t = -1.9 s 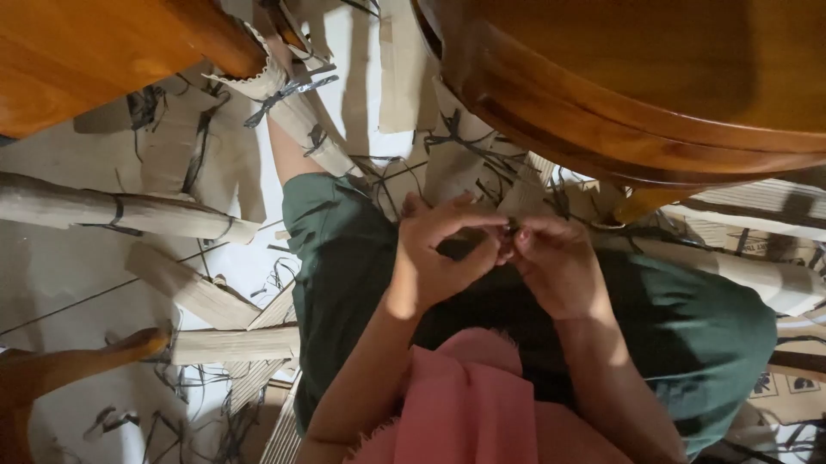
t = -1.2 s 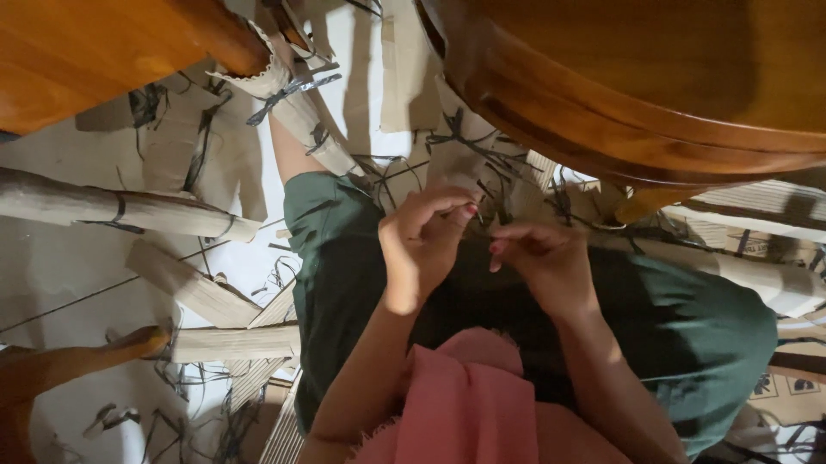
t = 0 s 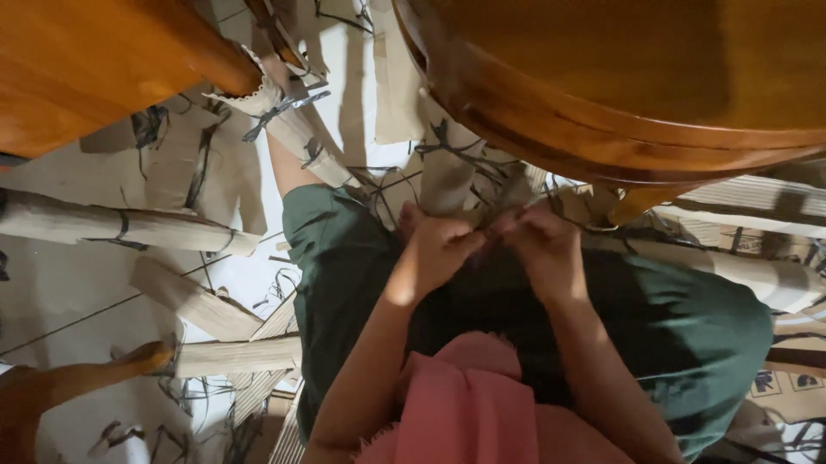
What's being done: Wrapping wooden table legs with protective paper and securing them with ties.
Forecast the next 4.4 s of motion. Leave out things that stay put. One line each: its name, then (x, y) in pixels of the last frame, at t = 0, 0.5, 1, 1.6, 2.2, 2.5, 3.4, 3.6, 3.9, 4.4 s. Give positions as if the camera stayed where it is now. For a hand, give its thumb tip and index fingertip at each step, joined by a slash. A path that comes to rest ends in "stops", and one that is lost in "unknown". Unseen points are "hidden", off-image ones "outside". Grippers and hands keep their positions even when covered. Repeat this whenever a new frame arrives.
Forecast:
black plastic tie strip: (490, 235) (365, 184) (387, 184) (374, 174) (436, 153) (406, 173) (459, 222) (458, 234) (452, 227) (455, 206)
left hand: (481, 228)/(459, 254) (391, 186)/(405, 198) (418, 191)/(436, 193) (393, 184)/(396, 174) (407, 134)/(413, 115) (376, 167)/(378, 141) (460, 210)/(473, 203) (465, 223)/(477, 212) (461, 225)/(468, 222) (458, 202)/(448, 196)
right hand: (488, 213)/(495, 229) (491, 243)/(480, 249) (504, 240)/(498, 234) (603, 199)/(601, 200) (525, 153)/(528, 146) (543, 167)/(535, 176) (455, 258)/(446, 252) (443, 258)/(438, 257) (454, 235)/(453, 212) (454, 224)/(448, 220)

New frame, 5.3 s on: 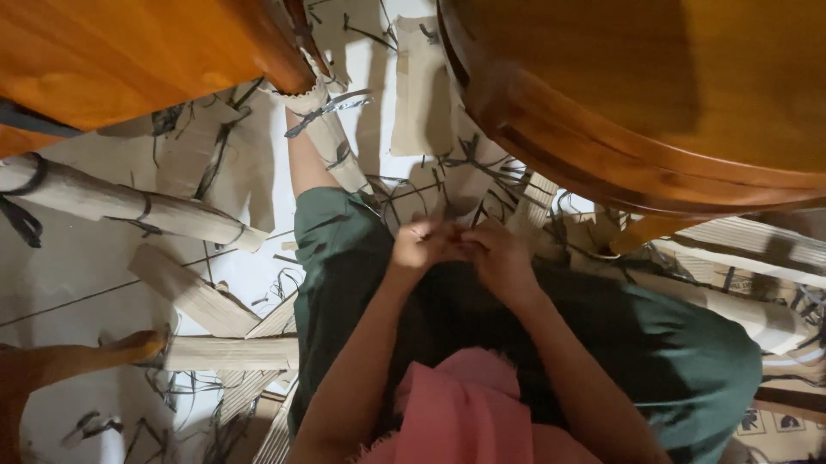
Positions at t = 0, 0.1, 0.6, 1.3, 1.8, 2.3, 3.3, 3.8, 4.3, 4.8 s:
black plastic tie strip: (454, 232) (445, 226) (428, 219) (461, 220) (468, 211) (460, 219) (464, 212) stops
left hand: (457, 237)/(456, 236) (441, 216)/(439, 236) (419, 202)/(421, 215) (426, 205)/(428, 201) (457, 208)/(455, 202) (471, 216)/(474, 221) (462, 224)/(466, 205) (458, 215)/(441, 201) (462, 217)/(451, 196) (455, 210)/(461, 205)
right hand: (463, 241)/(460, 239) (469, 238)/(462, 236) (452, 248)/(444, 243) (486, 216)/(479, 218) (489, 225)/(485, 228) (467, 218)/(463, 205) (476, 221)/(476, 221) (467, 216)/(464, 221) (468, 214)/(462, 219) (460, 225)/(465, 225)

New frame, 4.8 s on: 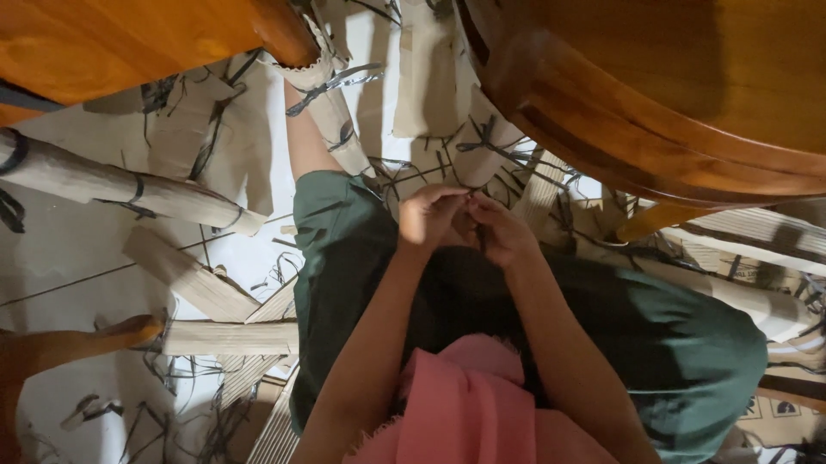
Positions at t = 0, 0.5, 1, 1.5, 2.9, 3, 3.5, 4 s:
black plastic tie strip: hidden hidden hidden (588, 226) (490, 212) (492, 210) (512, 215) (524, 223)
left hand: (460, 193)/(467, 189) (442, 181)/(443, 174) (467, 232)/(462, 228) (484, 240)/(485, 232) (499, 221)/(491, 229) (500, 218)/(488, 232) (512, 228)/(493, 240) (514, 233)/(504, 244)
right hand: (465, 209)/(469, 209) (502, 212)/(496, 204) (532, 225)/(539, 222) (580, 215)/(598, 203) (507, 237)/(495, 219) (502, 247)/(504, 240) (515, 251)/(520, 234) (539, 215)/(535, 223)

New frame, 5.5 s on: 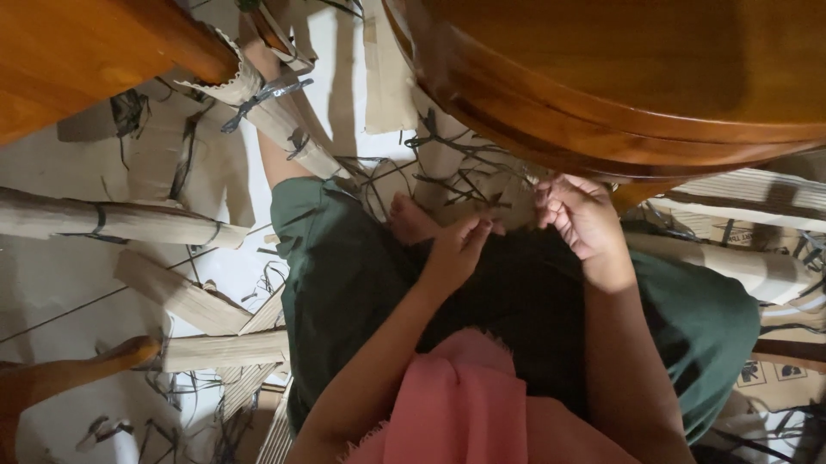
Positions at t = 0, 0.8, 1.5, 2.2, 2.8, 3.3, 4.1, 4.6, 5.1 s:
black plastic tie strip: (514, 206) (488, 214) (477, 204) (465, 154) (445, 155) (415, 186) (443, 217) (444, 207) (429, 207)
left hand: (488, 222)/(494, 217) (442, 226)/(452, 237) (423, 201)/(429, 214) (401, 179)/(399, 165) (414, 174)/(417, 167) (373, 210)/(379, 206) (427, 216)/(453, 214) (431, 218)/(445, 206) (426, 201)/(424, 193)
right hand: (556, 181)/(543, 186) (533, 205)/(540, 207) (533, 228)/(527, 214) (534, 172)/(557, 162) (508, 138)/(495, 144) (477, 220)/(490, 188) (456, 245)/(445, 227) (453, 225)/(444, 208) (434, 228)/(430, 225)

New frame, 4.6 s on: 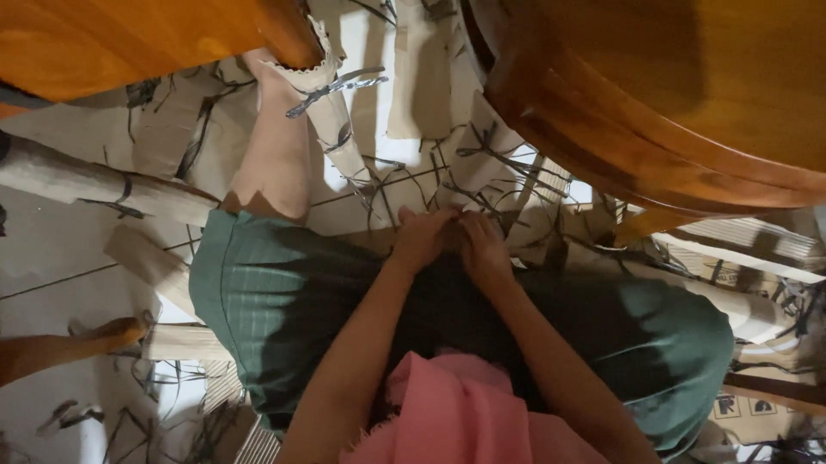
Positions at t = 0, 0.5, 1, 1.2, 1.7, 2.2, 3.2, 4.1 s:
black plastic tie strip: (458, 215) (442, 213) (446, 222) (447, 224) (442, 223) (451, 215) stops
left hand: (444, 224)/(458, 214) (439, 208)/(437, 199) (443, 221)/(431, 212) (442, 232)/(439, 224) (422, 227)/(425, 217) (430, 210)/(435, 210) (450, 221)/(441, 222) (448, 217)/(444, 213)
right hand: (464, 234)/(458, 217) (446, 234)/(442, 231) (459, 232)/(453, 229) (455, 228)/(449, 224) (464, 230)/(463, 226) (468, 214)/(469, 220) (470, 223)/(469, 226) (448, 232)/(454, 219)

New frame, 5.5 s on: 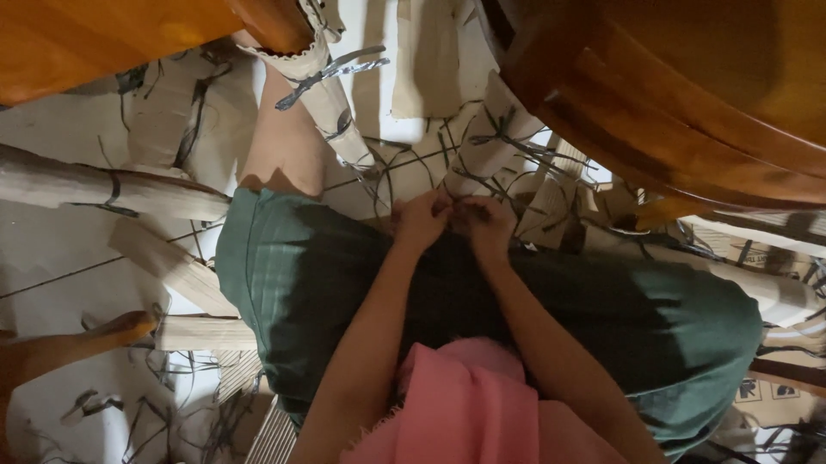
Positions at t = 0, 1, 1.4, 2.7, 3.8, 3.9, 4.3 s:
right hand: (463, 203)/(463, 200) (455, 206)/(459, 207) (457, 205)/(463, 206) (455, 226)/(457, 218) (456, 210)/(455, 212) (458, 207)/(458, 206) (454, 204)/(459, 204)

